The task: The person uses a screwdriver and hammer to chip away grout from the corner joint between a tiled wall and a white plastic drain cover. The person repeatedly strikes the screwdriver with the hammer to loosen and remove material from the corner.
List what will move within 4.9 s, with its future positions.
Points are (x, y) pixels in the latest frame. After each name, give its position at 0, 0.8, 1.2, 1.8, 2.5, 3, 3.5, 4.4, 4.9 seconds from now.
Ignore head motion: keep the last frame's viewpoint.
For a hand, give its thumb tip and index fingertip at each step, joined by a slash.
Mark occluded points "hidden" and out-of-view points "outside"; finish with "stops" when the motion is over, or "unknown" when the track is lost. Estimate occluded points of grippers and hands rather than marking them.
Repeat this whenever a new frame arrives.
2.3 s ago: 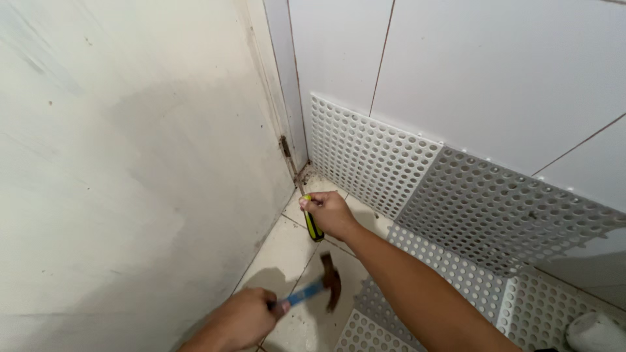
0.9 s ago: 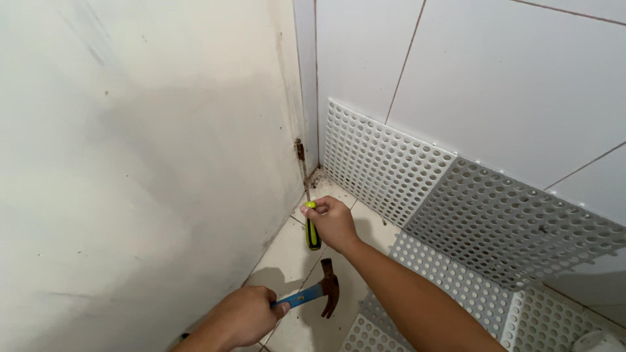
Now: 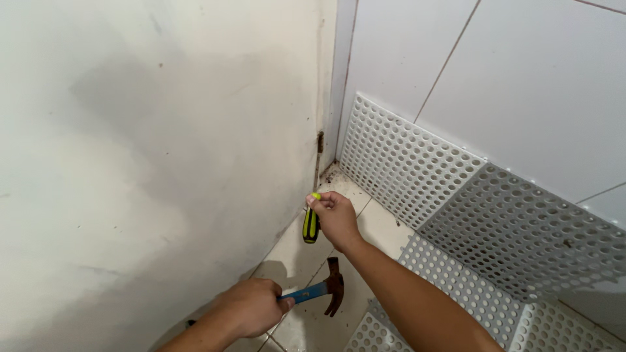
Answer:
blue-handled claw hammer: (298, 296) (279, 287) (263, 279) (251, 287) (259, 291) (261, 282) (260, 281) (241, 301) (232, 308)
left hand: (290, 303)/(274, 313) (277, 291)/(263, 300) (260, 285)/(243, 299) (247, 293)/(231, 304) (251, 296)/(240, 311) (254, 287)/(244, 300) (253, 287)/(242, 299) (236, 308)/(221, 319) (213, 316)/(217, 315)
right hand: (309, 197)/(311, 202) (303, 193)/(308, 198) (307, 198)/(311, 200) (299, 192)/(303, 195) stops

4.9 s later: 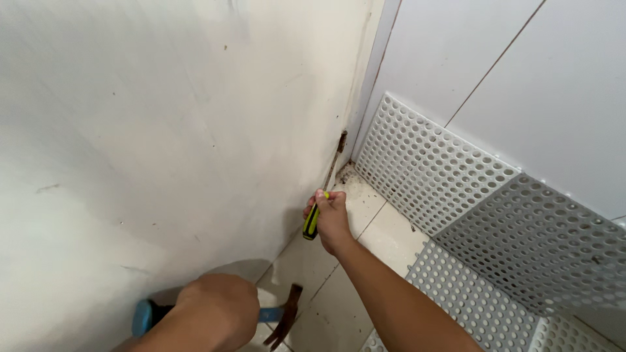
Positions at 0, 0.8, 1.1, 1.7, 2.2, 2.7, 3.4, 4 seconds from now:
yellow and black flathead screwdriver: (326, 192) (326, 194) (327, 193) (325, 195) (325, 193) (330, 196) (330, 198) (342, 197)
blue-handled claw hammer: (249, 315) (269, 286) (259, 297) (260, 303) (263, 293) (257, 318) (260, 312) (295, 296)
left hand: (230, 323)/(233, 321) (263, 297)/(256, 300) (249, 309)/(247, 309) (245, 313)/(250, 301) (253, 312)/(250, 312) (259, 314)/(250, 317) (261, 312)/(246, 317) (287, 303)/(269, 317)
right hand: (319, 190)/(323, 196) (319, 192)/(325, 198) (321, 192)/(326, 197) (318, 193)/(323, 199) (321, 193)/(326, 199) (323, 194)/(328, 200) (324, 198)/(329, 203) (341, 194)/(340, 202)

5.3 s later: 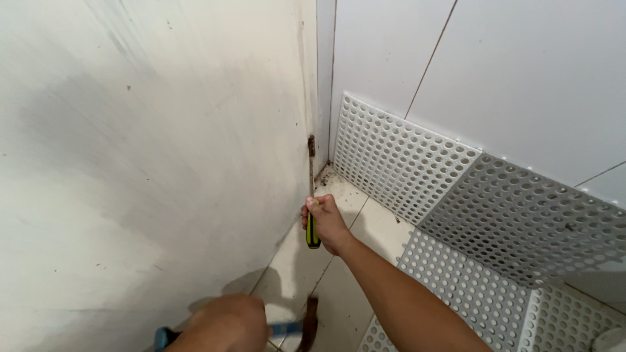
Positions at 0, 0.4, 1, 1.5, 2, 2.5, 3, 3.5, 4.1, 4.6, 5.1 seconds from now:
yellow and black flathead screwdriver: (312, 198) (308, 187) (394, 185) (415, 165) (441, 130) (445, 156) (418, 179) (356, 186) (322, 200) (295, 222) (297, 210)
blue-handled claw hammer: (267, 331) (282, 334) (277, 331) (324, 220) (334, 217) (324, 229) (288, 260) (294, 288) (336, 271) stops
white and gray perforated plastic mat panel: (455, 193) (455, 193) (452, 206) (458, 198) (469, 196) (467, 211) (458, 208) stops
left hand: (270, 334)/(250, 332) (265, 337)/(245, 342) (275, 335)/(254, 338) (322, 229)/(306, 227) (328, 226)/(310, 225) (320, 236)/(303, 236) (288, 267)/(275, 269) (285, 304)/(282, 291) (330, 238)/(319, 236) (292, 252)/(283, 252) (297, 240)/(289, 245)
right hand: (309, 199)/(313, 204) (307, 185)/(307, 193) (406, 196)/(405, 156) (424, 174)/(433, 137) (443, 141)/(452, 144) (456, 163)/(452, 148) (416, 190)/(431, 179) (353, 188)/(345, 194) (321, 196)/(324, 199) (310, 131)/(315, 129) (310, 125)/(313, 124)

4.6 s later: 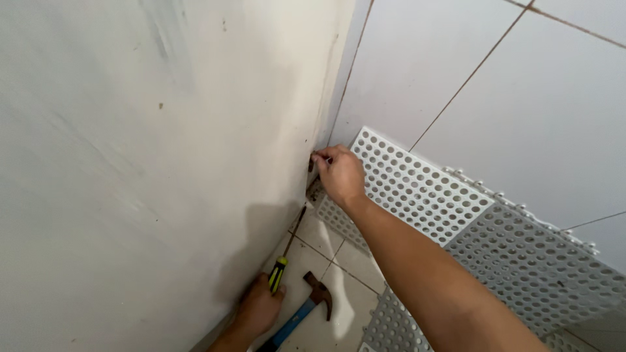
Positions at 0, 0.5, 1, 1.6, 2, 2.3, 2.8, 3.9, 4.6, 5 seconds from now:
yellow and black flathead screwdriver: (287, 251) (291, 239) (333, 242) (358, 204) (355, 201) (354, 201) (334, 228) (327, 218) stops
left hand: (283, 285)/(271, 284) (291, 273)/(280, 278) (332, 264)/(337, 268) (380, 214)/(378, 220) (374, 215)/(371, 218) (375, 214)/(368, 216) (347, 249)/(331, 244) (340, 240)/(326, 234) (337, 239)/(324, 234) (335, 243)/(322, 235)
right hand: (315, 156)/(319, 155) (316, 151)/(318, 149) (351, 227)/(347, 224) (379, 212)/(364, 214) (378, 211)/(363, 211) (376, 211)/(362, 212) (364, 275)/(349, 249) (369, 275)/(370, 244) (368, 295)/(367, 257) (386, 291)/(389, 254)

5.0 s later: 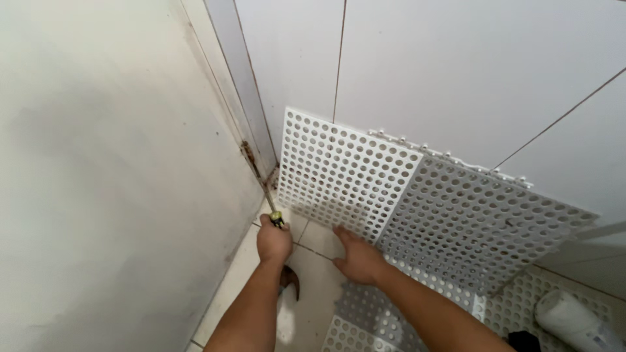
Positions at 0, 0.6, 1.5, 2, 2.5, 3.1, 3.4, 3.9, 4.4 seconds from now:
yellow and black flathead screwdriver: (272, 205) (274, 220) (302, 206) (305, 190) (299, 178) (298, 178) (309, 164) (314, 178) (307, 182)
left hand: (284, 228)/(272, 223) (289, 238)/(279, 234) (318, 242)/(306, 215) (314, 240)/(300, 217) (298, 229)/(271, 209) (300, 224)/(291, 200) (302, 209)/(306, 191) (296, 208)/(310, 206) (293, 209)/(308, 209)
right hand: (337, 263)/(337, 228) (335, 260)/(332, 239) (322, 235)/(296, 209) (311, 188)/(298, 188) (307, 182)/(291, 184) (303, 179)/(299, 176) (323, 172)/(316, 165) (320, 173)/(313, 165) (311, 175)/(308, 171)

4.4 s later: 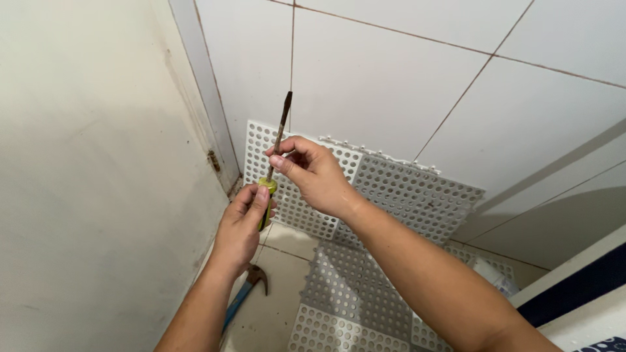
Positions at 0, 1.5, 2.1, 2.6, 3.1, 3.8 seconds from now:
yellow and black flathead screwdriver: (272, 168) (229, 216) (219, 207) (221, 209) (218, 205) (206, 202)
left hand: (261, 190)/(274, 192) (233, 220)/(244, 234) (225, 215)/(234, 228) (226, 217)/(235, 231) (223, 213)/(230, 228) (209, 207)/(208, 218)
right hand: (275, 161)/(272, 158) (323, 281)/(316, 249) (326, 289)/(318, 249) (325, 290)/(317, 250) (326, 289)/(317, 248) (274, 270)/(273, 246)

